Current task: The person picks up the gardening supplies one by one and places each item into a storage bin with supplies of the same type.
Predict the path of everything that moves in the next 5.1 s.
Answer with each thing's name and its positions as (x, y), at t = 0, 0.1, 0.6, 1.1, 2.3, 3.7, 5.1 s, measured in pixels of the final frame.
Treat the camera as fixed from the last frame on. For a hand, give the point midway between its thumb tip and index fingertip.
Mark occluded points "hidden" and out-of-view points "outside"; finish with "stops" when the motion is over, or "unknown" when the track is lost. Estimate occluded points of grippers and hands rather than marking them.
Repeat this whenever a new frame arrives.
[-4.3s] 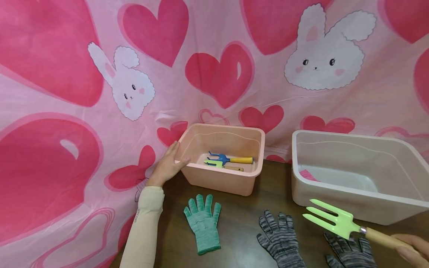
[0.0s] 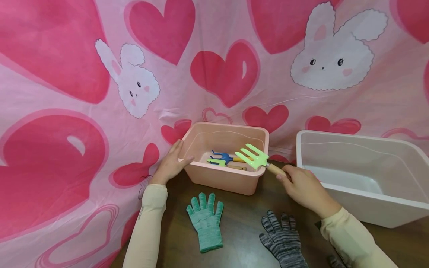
lime green hand fork with wooden handle: (266, 165) (265, 163) (255, 160) (243, 154) (225, 139) (226, 137) (227, 142)
right hand: (280, 178) (280, 176) (271, 170) (260, 162) (240, 142) (239, 140) (237, 137)

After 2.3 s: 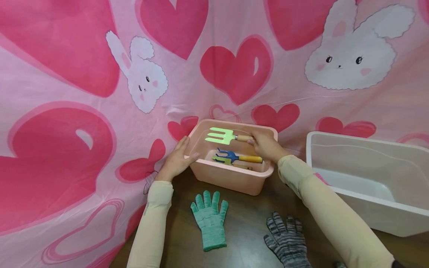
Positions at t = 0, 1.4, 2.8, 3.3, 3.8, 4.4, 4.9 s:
lime green hand fork with wooden handle: (235, 137) (234, 136) (234, 140) (232, 161) stops
right hand: (249, 141) (247, 139) (245, 136) (243, 135) (253, 133) (255, 149) (269, 162)

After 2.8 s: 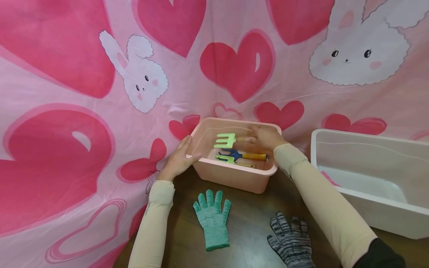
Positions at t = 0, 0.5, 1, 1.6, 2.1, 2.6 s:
lime green hand fork with wooden handle: (237, 139) (234, 161) stops
right hand: (247, 135) (246, 134) (255, 131) (257, 148) (271, 162) (281, 192)

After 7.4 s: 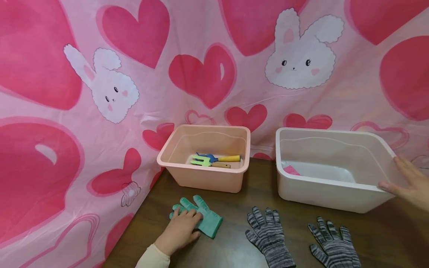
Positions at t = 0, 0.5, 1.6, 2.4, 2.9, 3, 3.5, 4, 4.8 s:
green gardening glove: (199, 217) (200, 212) (221, 201) (240, 187) (254, 164) (258, 159) (285, 141) (299, 131) (300, 168)
left hand: (200, 230) (206, 223) (223, 197) (239, 176) (252, 153) (257, 148) (284, 126) (301, 120) (300, 136)

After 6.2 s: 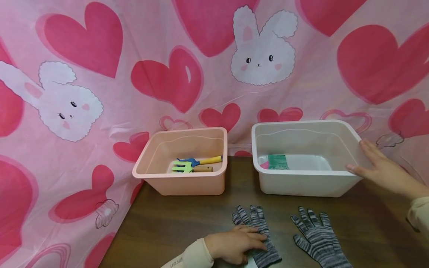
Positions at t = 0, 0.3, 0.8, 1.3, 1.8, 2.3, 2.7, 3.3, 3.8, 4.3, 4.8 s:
gray striped knit glove: (256, 236) (257, 235) (258, 232) (262, 219) (250, 194) (240, 167) (242, 150) (254, 126) (273, 111) (286, 134) (302, 163)
left hand: (260, 257) (267, 253) (273, 245) (268, 225) (252, 190) (241, 163) (243, 145) (254, 117) (275, 103) unknown

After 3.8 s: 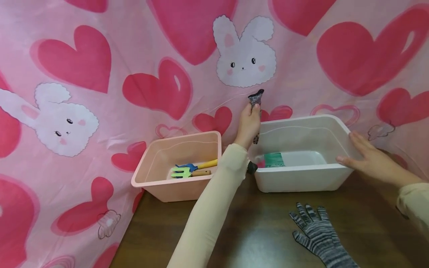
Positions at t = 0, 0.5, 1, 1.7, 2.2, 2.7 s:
gray striped knit glove: (256, 112) (269, 134) (284, 160) stops

